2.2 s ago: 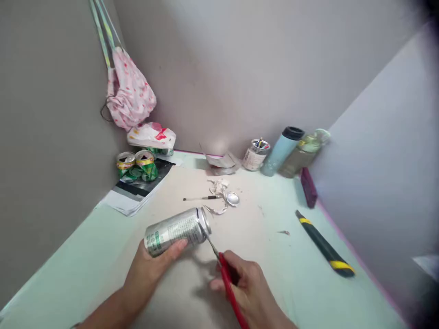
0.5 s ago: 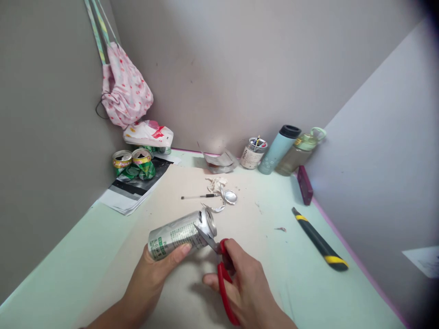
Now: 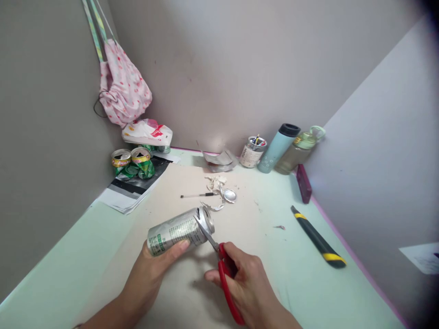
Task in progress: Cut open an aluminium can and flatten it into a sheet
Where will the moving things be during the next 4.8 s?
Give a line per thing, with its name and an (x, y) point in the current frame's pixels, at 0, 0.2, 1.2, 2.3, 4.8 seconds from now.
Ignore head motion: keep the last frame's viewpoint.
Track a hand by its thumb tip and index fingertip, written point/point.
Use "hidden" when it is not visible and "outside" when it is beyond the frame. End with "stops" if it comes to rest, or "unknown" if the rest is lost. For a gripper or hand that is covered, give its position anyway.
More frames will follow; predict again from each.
silver and green aluminium can: (180, 231) (178, 231) (224, 237) (202, 241) (160, 211)
red-handled scissors: (222, 257) (223, 258) (241, 262) (231, 257) hidden
left hand: (187, 235)/(187, 216) (189, 235)/(188, 214) (176, 222)/(187, 219) (183, 232)/(185, 228) (137, 210)/(171, 201)
right hand: (202, 269)/(230, 273) (203, 269)/(232, 272) (227, 241)/(224, 247) (224, 234)/(217, 254) unknown

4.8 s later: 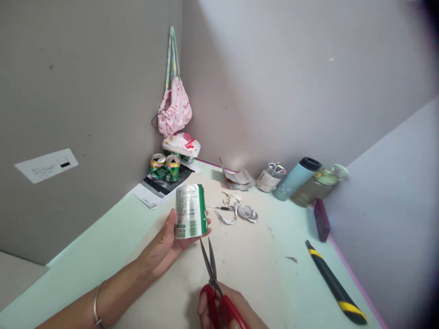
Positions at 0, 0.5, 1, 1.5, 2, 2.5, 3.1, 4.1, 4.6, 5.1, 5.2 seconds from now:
silver and green aluminium can: (191, 211) (200, 226) (201, 228) (201, 227) (200, 227) (201, 227) (199, 232) (203, 236) (202, 236) (204, 238) (205, 239)
left hand: (177, 205)/(199, 205) (192, 224)/(209, 220) (196, 225)/(210, 222) (196, 224)/(210, 221) (196, 225)/(210, 221) (196, 226)/(209, 221) (196, 223)/(204, 216) (202, 229)/(209, 222) (204, 230)/(210, 223) (205, 231)/(210, 225) (206, 232)/(212, 227)

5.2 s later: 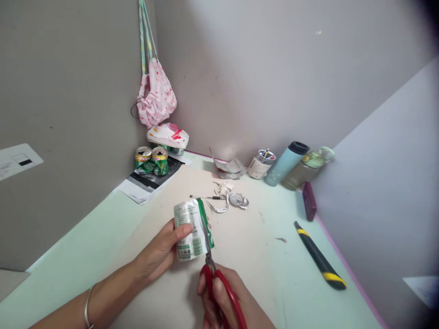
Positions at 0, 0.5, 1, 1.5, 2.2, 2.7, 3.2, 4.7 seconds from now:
silver and green aluminium can: (193, 229) (194, 231) (198, 238) (198, 238) (201, 245) (197, 243) (194, 240) (190, 232)
red-handled scissors: (212, 270) (212, 268) (216, 270) (215, 268) (220, 269) (218, 269) (223, 271) (237, 245)
left hand: (193, 222)/(201, 216) (194, 224)/(200, 217) (199, 233)/(207, 226) (200, 233)/(206, 226) (207, 243)/(214, 241) (203, 243)/(207, 227) (202, 242)/(199, 206) (198, 241)/(194, 197)
right hand: (217, 273)/(200, 291) (212, 270)/(199, 293) (217, 267)/(199, 288) (216, 269)/(199, 288) (222, 263)/(200, 284) (222, 266)/(203, 294) (229, 267)/(211, 300) (231, 251)/(226, 259)

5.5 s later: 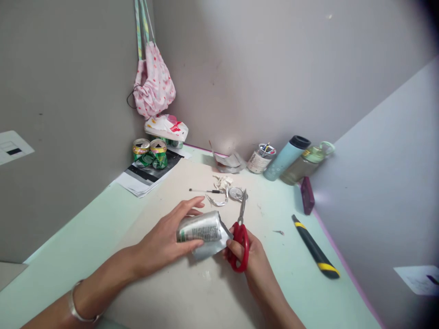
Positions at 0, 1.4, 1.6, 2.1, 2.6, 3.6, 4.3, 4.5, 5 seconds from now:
silver and green aluminium can: (203, 234) (204, 231) (205, 230) (201, 233) (187, 219) (193, 227) (187, 227) (186, 226) (178, 219)
red-handled scissors: (240, 230) (244, 231) (248, 233) (242, 236) (228, 241) (230, 239) (233, 242) stops
left hand: (200, 240)/(204, 200) (199, 218)/(209, 204) (200, 221)/(210, 204) (204, 227)/(209, 204) (187, 214)/(191, 190) (192, 228)/(199, 201) (188, 221)/(197, 203) (189, 218)/(197, 201) (181, 213)/(187, 194)
right hand: (223, 236)/(227, 236) (228, 233)/(233, 235) (231, 235)/(238, 235) (225, 238)/(231, 239) (215, 252)/(229, 245) (217, 249)/(230, 247) (223, 245)/(238, 253) (223, 247)/(239, 256) (222, 248)/(242, 257)

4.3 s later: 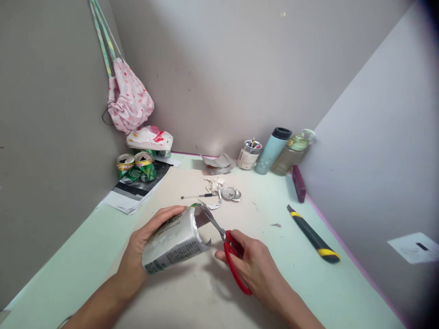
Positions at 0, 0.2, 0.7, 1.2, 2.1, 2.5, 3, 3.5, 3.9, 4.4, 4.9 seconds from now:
silver and green aluminium can: (175, 239) (174, 238) (167, 232) (169, 234) (171, 237) (171, 236) (175, 241) (172, 237) (178, 235) (176, 239) (172, 237)
left hand: (177, 233)/(183, 212) (176, 230)/(183, 210) (168, 225)/(174, 204) (175, 228)/(181, 208) (174, 234)/(182, 212) (175, 228)/(182, 209) (181, 242)/(187, 213) (179, 228)/(188, 213) (181, 228)/(183, 209) (183, 231)/(187, 214) (175, 231)/(184, 212)
right hand: (218, 250)/(234, 256) (218, 252)/(235, 258) (217, 253)/(239, 259) (217, 253)/(233, 258) (216, 255)/(233, 259) (217, 255)/(241, 259) (214, 255)/(237, 255) (218, 255)/(243, 259) (217, 253)/(241, 259) (218, 251)/(237, 257) (219, 249)/(240, 256)

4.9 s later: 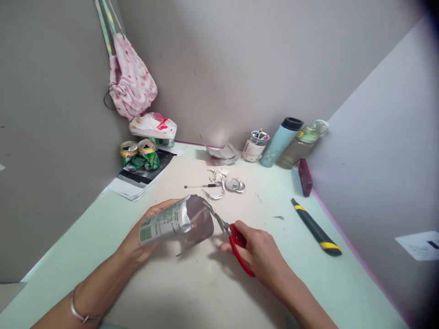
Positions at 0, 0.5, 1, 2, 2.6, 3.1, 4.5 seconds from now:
silver and green aluminium can: (175, 223) (179, 227) (179, 223) (179, 225) (186, 231) (181, 228) (188, 232)
left hand: (178, 218)/(187, 200) (187, 220)/(195, 206) (182, 210)/(185, 197) (175, 212)/(180, 203) (176, 231)/(195, 211) (183, 212)/(190, 202) (187, 211)/(191, 207)

